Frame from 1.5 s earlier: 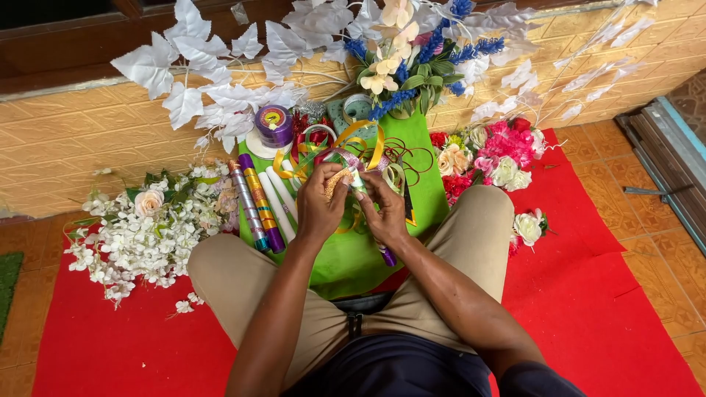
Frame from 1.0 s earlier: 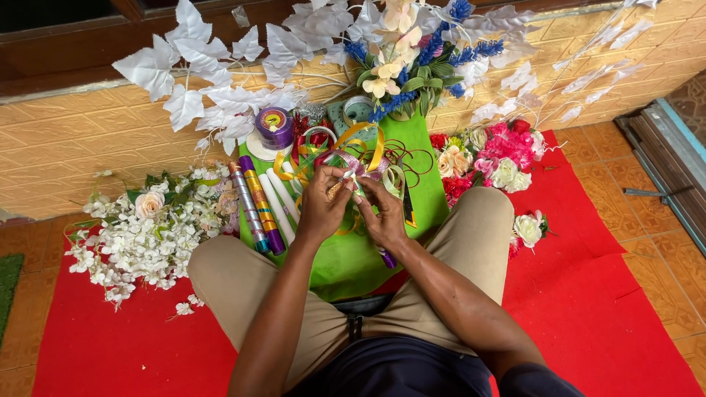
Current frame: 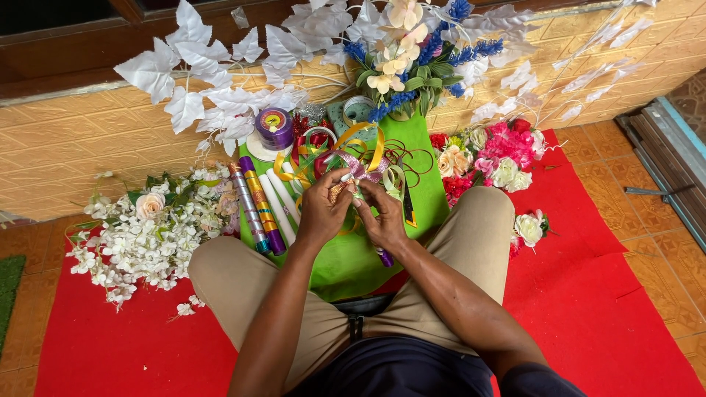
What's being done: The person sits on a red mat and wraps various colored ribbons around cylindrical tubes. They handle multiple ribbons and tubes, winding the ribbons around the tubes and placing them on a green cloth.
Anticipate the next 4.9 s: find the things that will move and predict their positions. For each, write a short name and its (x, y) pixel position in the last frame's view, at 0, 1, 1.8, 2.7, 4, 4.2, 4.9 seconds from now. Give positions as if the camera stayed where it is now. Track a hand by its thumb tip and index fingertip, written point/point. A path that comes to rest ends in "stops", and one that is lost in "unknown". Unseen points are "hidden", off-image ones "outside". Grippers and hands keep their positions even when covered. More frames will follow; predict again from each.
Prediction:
copper glitter ribbon: (339, 191) (341, 195) (344, 192) hidden (334, 179) (330, 179) (324, 180)
left hand: (349, 192)/(350, 173) (353, 192)/(352, 173) (351, 188)/(348, 167) (345, 186)/(340, 164) (335, 180)/(330, 179) (332, 177)/(329, 176) (333, 178)/(322, 172)
right hand: (356, 200)/(357, 182) (367, 184)/(361, 186) (360, 186)/(357, 186) (349, 201)/(341, 187) (354, 199)/(350, 181) (354, 200)/(348, 183) (352, 202)/(352, 172)

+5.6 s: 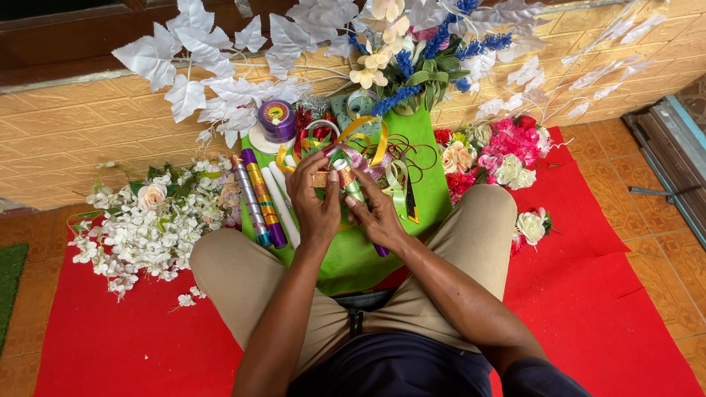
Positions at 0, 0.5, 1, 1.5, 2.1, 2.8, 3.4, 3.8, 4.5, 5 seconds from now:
copper glitter ribbon: (327, 179) (341, 178) (344, 178) (342, 179) (340, 179) (336, 176) (326, 174) stops
left hand: (332, 172)/(327, 160) (345, 177)/(333, 174) (341, 176)/(336, 177) (332, 175)/(329, 178) (328, 173)/(326, 175) (323, 175)/(329, 166) (316, 174)/(317, 162) (313, 172)/(310, 173) stops
right hand: (352, 196)/(353, 161) (350, 196)/(351, 164) (350, 200)/(351, 167) (351, 204)/(355, 170) (349, 204)/(350, 170) (350, 204)/(341, 175) (340, 214)/(334, 188) (341, 208)/(337, 191) (346, 206)/(338, 191) (347, 206)/(335, 196)

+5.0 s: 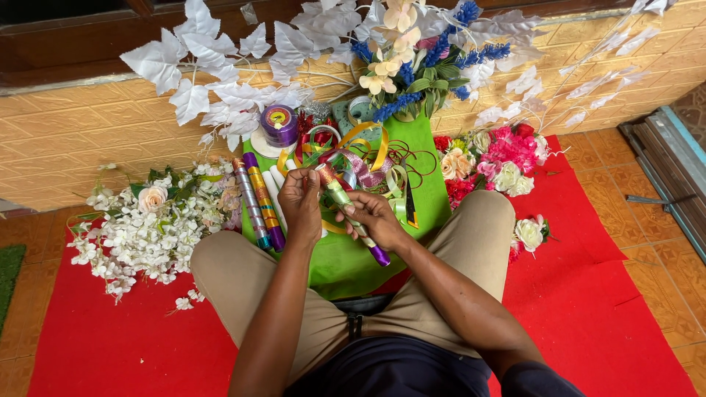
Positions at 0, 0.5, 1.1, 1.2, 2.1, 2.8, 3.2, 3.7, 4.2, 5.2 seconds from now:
tube wrapped in green and purple ribbon: (353, 214) (351, 211) (303, 203) (309, 206) (321, 201) (330, 196) (337, 192) (331, 194) (323, 201) (323, 208)
copper glitter ribbon: (327, 175) (322, 169) (253, 179) (261, 180) (281, 179) (292, 175) (294, 170) (289, 173) (285, 174) (290, 179)
left hand: (313, 172)/(315, 173) (308, 168)/(316, 158) (240, 182)/(251, 173) (249, 183)/(259, 175) (271, 180)/(271, 184) (285, 180)/(283, 181) stops
right hand: (348, 208)/(337, 198) (355, 194)/(335, 192) (371, 183)/(360, 182) (372, 184)/(357, 183) (343, 216)/(334, 207) (345, 212)/(344, 204) (348, 208)/(347, 200) (343, 210)/(341, 204) (341, 215)/(332, 208) (338, 223)/(329, 219)

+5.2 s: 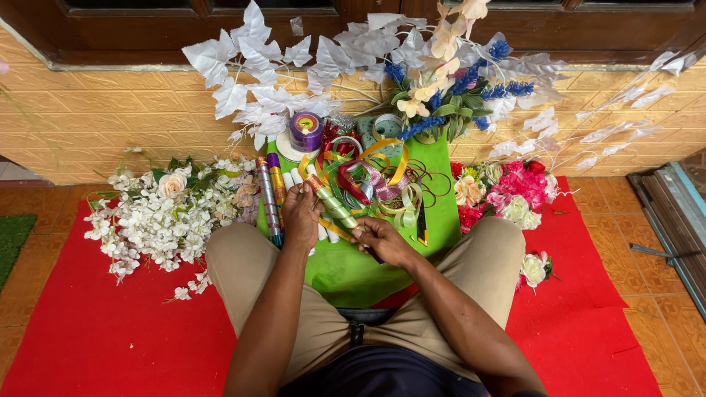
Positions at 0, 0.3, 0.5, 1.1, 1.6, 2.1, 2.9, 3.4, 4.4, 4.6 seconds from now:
tube wrapped in green and purple ribbon: (343, 216) (346, 217) (347, 215) (347, 215) (347, 216) (346, 216) (311, 192) (298, 187) (343, 209) (343, 210)
copper glitter ribbon: (314, 184) (316, 185) (318, 185) (318, 184) (318, 184) (314, 185) (259, 181) (241, 182) (308, 184) (306, 184)
left hand: (306, 184)/(306, 185) (311, 185)/(309, 188) (314, 185)/(309, 187) (313, 186)/(309, 179) (313, 187)/(312, 177) (308, 186)/(308, 178) (254, 184)/(256, 179) (236, 184)/(238, 181) (299, 188)/(295, 184) (297, 188)/(294, 186)
right hand: (355, 233)/(347, 228) (352, 236)/(351, 220) (353, 233)/(351, 220) (357, 231)/(350, 222) (358, 230)/(350, 226) (363, 224)/(354, 216) (384, 211)/(379, 198) (439, 181)/(427, 183) (363, 226)/(358, 214) (364, 226)/(357, 214)

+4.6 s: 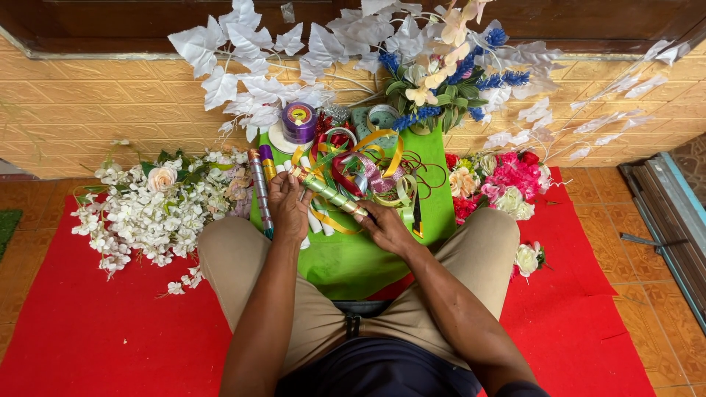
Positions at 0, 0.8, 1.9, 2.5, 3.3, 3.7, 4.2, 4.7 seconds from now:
tube wrapped in green and purple ribbon: (338, 200) (339, 201) (302, 185) (315, 185) (314, 184) stops
copper glitter ribbon: (300, 174) (300, 177) (248, 183) (262, 174) (263, 171) (271, 158) (272, 152) (273, 150)
left hand: (290, 178)/(287, 176) (290, 179)/(291, 170) (289, 176)/(299, 180) (311, 181)/(314, 183) (328, 185)/(319, 180) (336, 190)/(325, 180) (343, 194)/(325, 177) (346, 196)/(322, 173)
right hand: (359, 215)/(352, 204) (359, 211)/(353, 203) (380, 194)/(374, 193) (373, 201)/(371, 192) (376, 195)/(371, 186) (369, 204)/(367, 195) (361, 213)/(361, 200) (357, 218)/(359, 202)

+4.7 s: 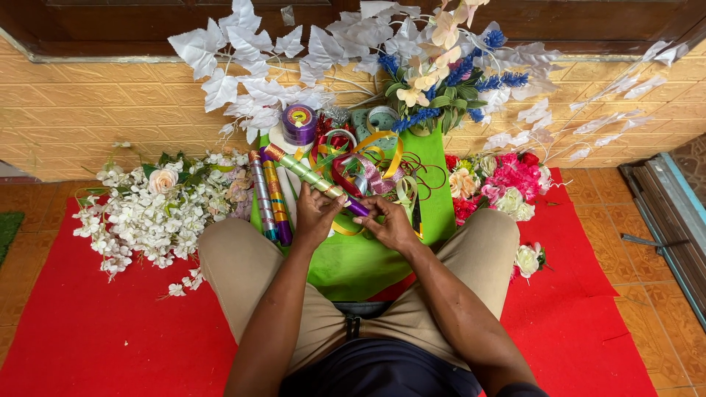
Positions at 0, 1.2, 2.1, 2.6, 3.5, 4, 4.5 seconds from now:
tube wrapped in green and purple ribbon: (317, 181) (319, 186) (317, 183) (318, 183) (261, 181) (272, 188) (294, 186)
copper glitter ribbon: (274, 152) (274, 165) (268, 163) (273, 154) (213, 150) (238, 148) (273, 140)
left hand: (347, 198)/(323, 175) (314, 183)/(326, 177) (324, 187)/(319, 176) (318, 185)/(319, 182) (253, 181)/(260, 176) (254, 183)/(283, 181) (273, 182)/(307, 178)
right hand: (357, 220)/(360, 204) (359, 215)/(361, 202) (361, 211)/(363, 198) (361, 213)/(358, 206) (414, 178)/(410, 173) (417, 178)/(412, 174) (408, 182)/(404, 178)

